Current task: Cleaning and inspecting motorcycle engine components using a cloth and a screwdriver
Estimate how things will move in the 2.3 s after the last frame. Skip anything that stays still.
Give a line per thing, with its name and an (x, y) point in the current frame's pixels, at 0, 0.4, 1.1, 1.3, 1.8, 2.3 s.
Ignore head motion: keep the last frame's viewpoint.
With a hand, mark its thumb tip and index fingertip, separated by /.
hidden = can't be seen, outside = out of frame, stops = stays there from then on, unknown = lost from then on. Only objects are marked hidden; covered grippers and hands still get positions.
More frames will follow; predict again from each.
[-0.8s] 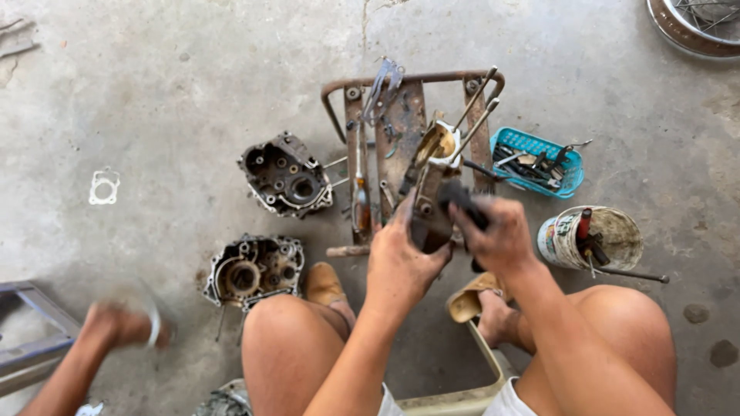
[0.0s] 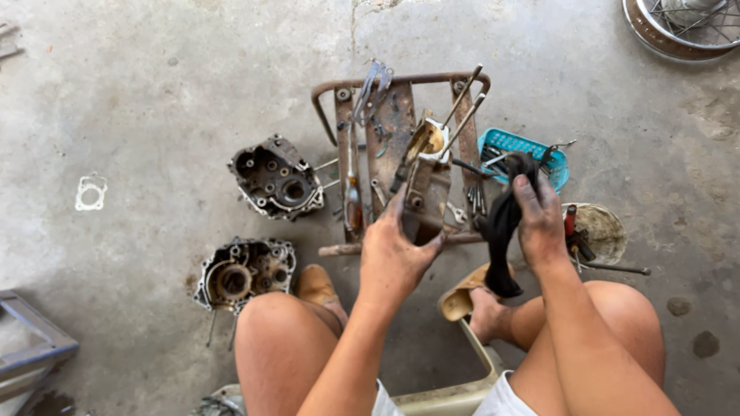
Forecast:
black cloth: (504, 222) (476, 215) (473, 220) (472, 223) (487, 205) (487, 205)
brown-stained crankcase half with two long studs: (424, 183) (425, 183) (426, 184) (428, 183) (430, 183) (449, 191)
left hand: (446, 244)/(410, 188) (450, 243)/(409, 187) (449, 247)/(410, 193) (446, 242)/(410, 191) (388, 213)/(387, 199) (356, 202)/(364, 200)
right hand: (519, 181)/(513, 176) (480, 216)/(489, 192) (479, 218)/(494, 204) (473, 203)/(483, 189) (417, 229)/(415, 220) (369, 216)/(378, 204)

